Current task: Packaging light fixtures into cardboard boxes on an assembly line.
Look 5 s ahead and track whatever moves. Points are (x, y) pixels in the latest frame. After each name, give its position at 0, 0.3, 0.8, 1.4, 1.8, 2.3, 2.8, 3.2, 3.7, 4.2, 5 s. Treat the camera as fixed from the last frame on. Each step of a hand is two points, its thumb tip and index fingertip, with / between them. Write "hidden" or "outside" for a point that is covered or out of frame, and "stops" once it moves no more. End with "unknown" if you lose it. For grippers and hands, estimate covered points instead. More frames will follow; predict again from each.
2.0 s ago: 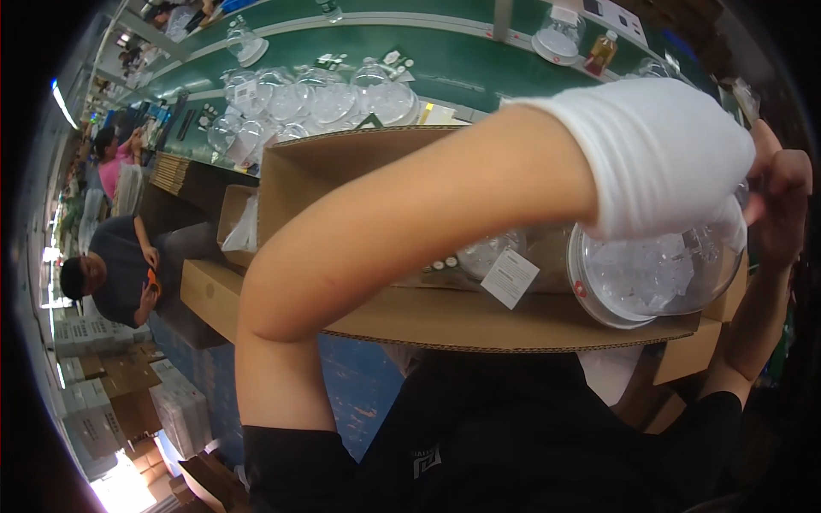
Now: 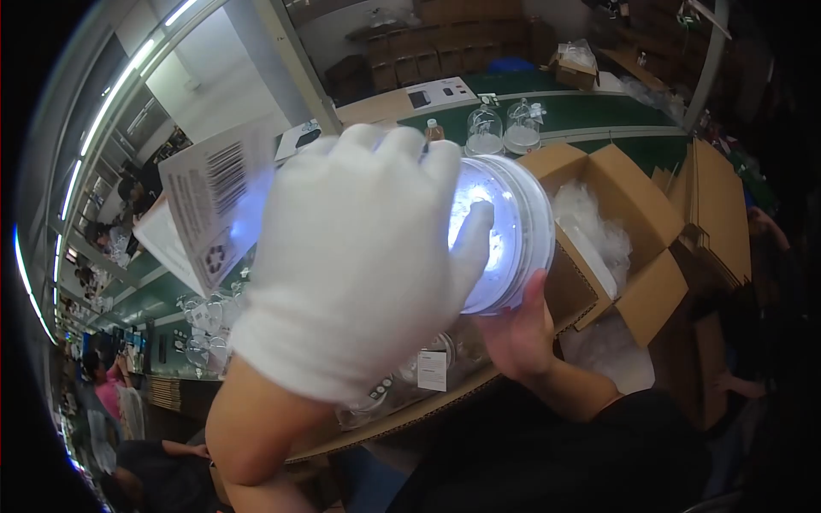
clear dome cloche lamp with LED lights: (475, 233) (403, 245) (403, 249) (434, 224) (415, 256) (404, 294) (539, 246) (496, 272) (483, 314) (486, 320) (486, 329)
left hand: (449, 218)/(433, 165) (512, 282)/(516, 231) (244, 249)/(261, 202) (377, 190)/(289, 120) (293, 202)/(338, 176) (296, 271)/(327, 257) (446, 249)/(432, 236) (425, 263)/(418, 258) (485, 328)/(480, 320) (504, 345)/(501, 337) (512, 354)/(506, 342)
right hand: (546, 259)/(483, 227) (521, 264)/(478, 248) (526, 242)/(457, 238) (552, 227)/(492, 215) (488, 338)/(487, 268) (455, 384)/(500, 304) (624, 285)/(604, 257) (602, 264)/(587, 250) (488, 281)/(488, 281) (498, 295)/(498, 294) (504, 296)/(498, 294)

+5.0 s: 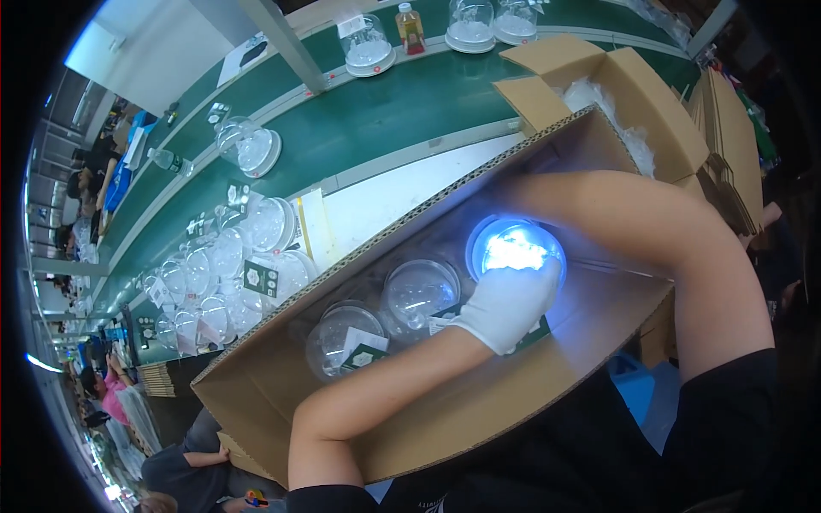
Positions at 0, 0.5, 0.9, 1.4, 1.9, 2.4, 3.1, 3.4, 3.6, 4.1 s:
clear dome cloche lamp with LED lights: (516, 254) (516, 259) (511, 268) (519, 262) (523, 263) (504, 241) (494, 230) (493, 231) (491, 235) (498, 227)
left hand: (550, 287)/(542, 271) (553, 294)/(553, 286) (552, 295)/(556, 280) (551, 289)/(555, 272) (561, 282)/(549, 264) (516, 230)/(494, 219) (497, 212)/(474, 209) (495, 211)/(472, 205) (513, 232)/(500, 220) (516, 239)/(512, 221)
right hand: (511, 204)/(503, 201) (499, 210)/(499, 211) (455, 254)/(448, 254) (440, 260)/(426, 260) (459, 263)/(458, 244) (579, 253)/(573, 257) (564, 265)/(559, 255) (568, 269)/(565, 260) (571, 259)/(572, 255) (583, 199)/(564, 187)

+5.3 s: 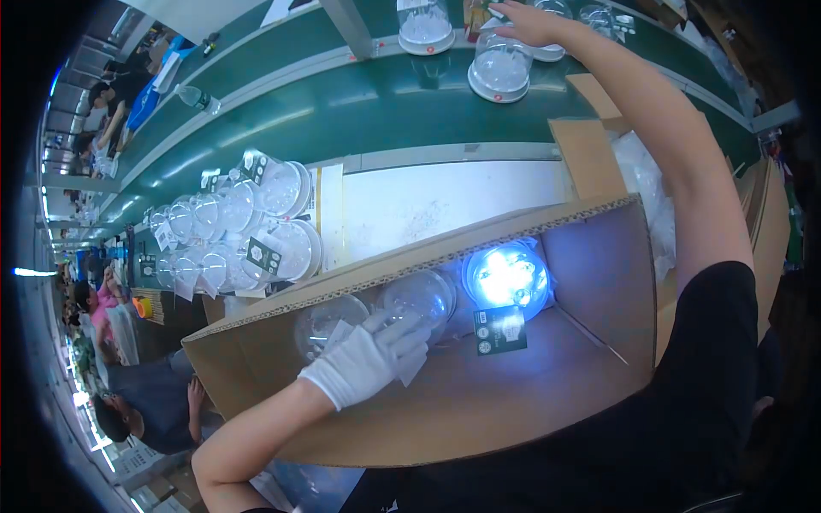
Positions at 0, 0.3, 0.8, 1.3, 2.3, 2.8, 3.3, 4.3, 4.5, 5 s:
clear dome cloche with white base: (500, 67) (501, 73) (530, 69) (497, 72) (340, 224) (251, 213) stops
large clear plastic bag: hidden hidden hidden hidden hidden hidden (642, 213) (750, 390) (691, 411) (314, 410)
left hand: (400, 359)/(423, 344) (382, 356)/(407, 326) (402, 344)/(419, 316) (330, 425)/(307, 375) (431, 351)/(434, 340) (405, 359)/(419, 355) (408, 350)/(415, 348) (479, 428)/outside (381, 435)/(349, 423) (203, 387)/(196, 374)
right hand: (494, 33)/(495, 16) (502, 42)/(505, 24) (548, 43)/(544, 36) (511, 33)/(510, 21) (315, 224)/(307, 196) (661, 162)/(650, 158) (660, 238)/(672, 226) (470, 489)/(486, 506) (366, 506)/(392, 490) (399, 423)/(406, 402)

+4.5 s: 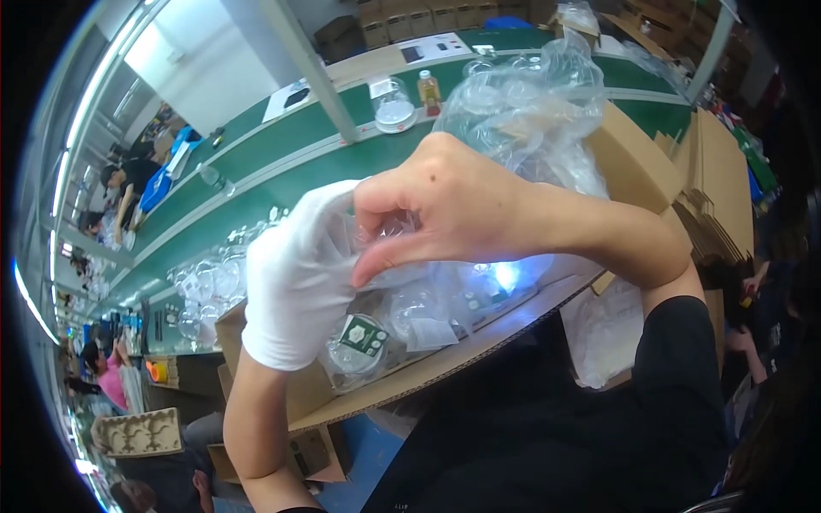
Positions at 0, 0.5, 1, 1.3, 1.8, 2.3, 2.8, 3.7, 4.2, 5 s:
large clear plastic bag: (513, 128) (337, 251) (334, 314) (343, 297) (364, 277) (349, 279) (368, 277) (370, 272) (362, 271) (361, 265)
left hand: (379, 249)/(361, 192) (243, 302)/(242, 283) (243, 357)/(240, 358) (235, 344)/(232, 348) (231, 329)/(229, 333) (235, 345)/(235, 346) (229, 341)/(228, 343) (235, 346)/(234, 348) stops
right hand: (366, 274)/(382, 228) (385, 201)/(387, 182) (437, 259)/(388, 230) (502, 238)/(434, 206) (428, 341)/(424, 334) (442, 340)/(448, 328) (458, 314)/(434, 315) (402, 332)/(398, 324) (425, 322)/(409, 331) (404, 333)/(389, 333)

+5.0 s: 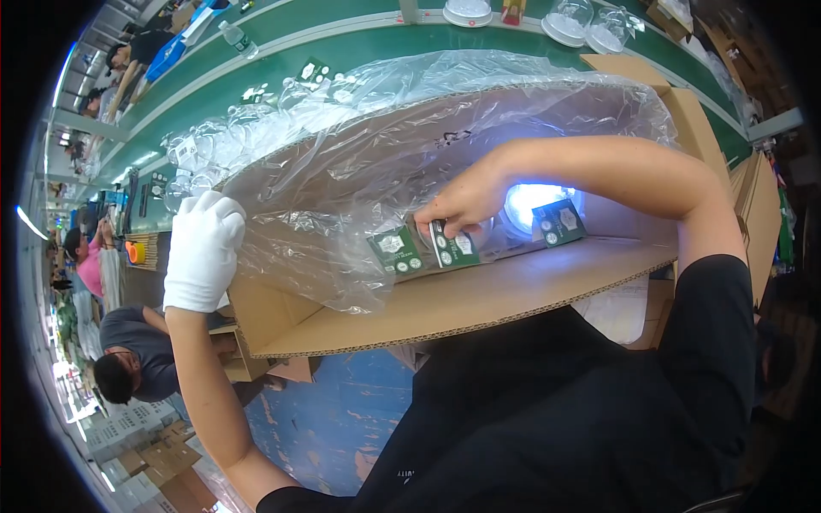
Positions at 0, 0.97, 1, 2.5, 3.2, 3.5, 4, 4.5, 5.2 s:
large clear plastic bag: (423, 147) (406, 163) (406, 162) (455, 221) (442, 226) (447, 223) stops
left hand: (234, 230)/(235, 235) (210, 239)/(199, 244) (204, 239)/(193, 245) (361, 234)/(362, 230) (338, 273)/(330, 242) (350, 269)/(351, 193) (316, 241)/(318, 200) (371, 264)/(384, 193) (349, 285)/(323, 279)
right hand: (451, 243)/(430, 237) (585, 119)/(544, 82) (590, 111)/(550, 75) (551, 203)/(569, 178) (583, 232)/(555, 155) (575, 225)/(522, 168) (567, 209)/(528, 147) (562, 230)/(512, 175) (585, 237)/(576, 180)

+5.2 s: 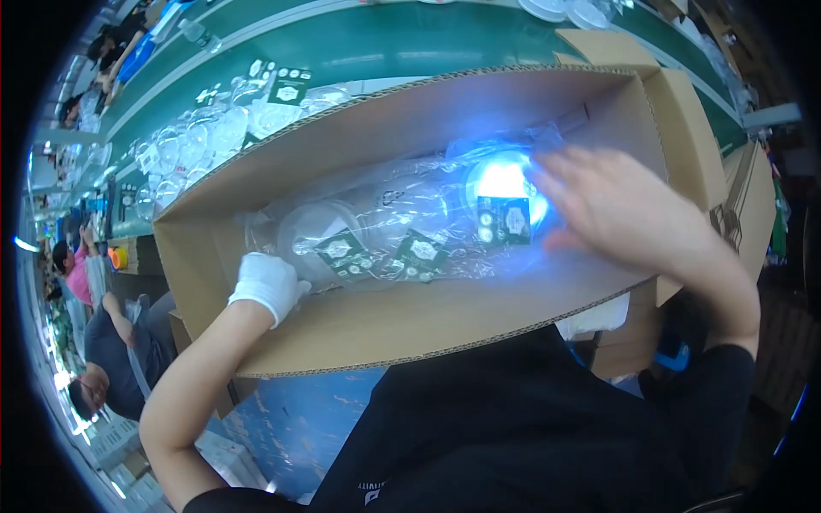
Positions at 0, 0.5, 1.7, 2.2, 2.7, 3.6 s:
long printed cardboard box: (417, 221) (397, 221) hidden hidden (697, 464) (648, 370)
large clear plastic bag: (404, 215) (389, 236) hidden hidden hidden hidden
left hand: (308, 290)/(282, 284) (194, 301)/(199, 283) (303, 371)/(307, 361) (282, 277)/(294, 263) (352, 217)/(367, 210) (393, 247)/(389, 237)
right hand: (553, 249)/(545, 182) (441, 361)/(449, 312) unknown

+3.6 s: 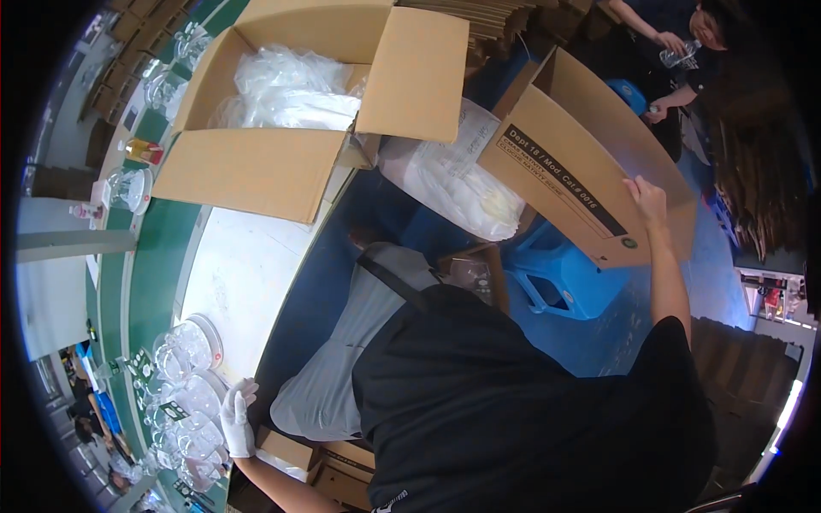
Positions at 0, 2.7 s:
left hand: (236, 391)/(245, 379) (348, 466)/(348, 481)

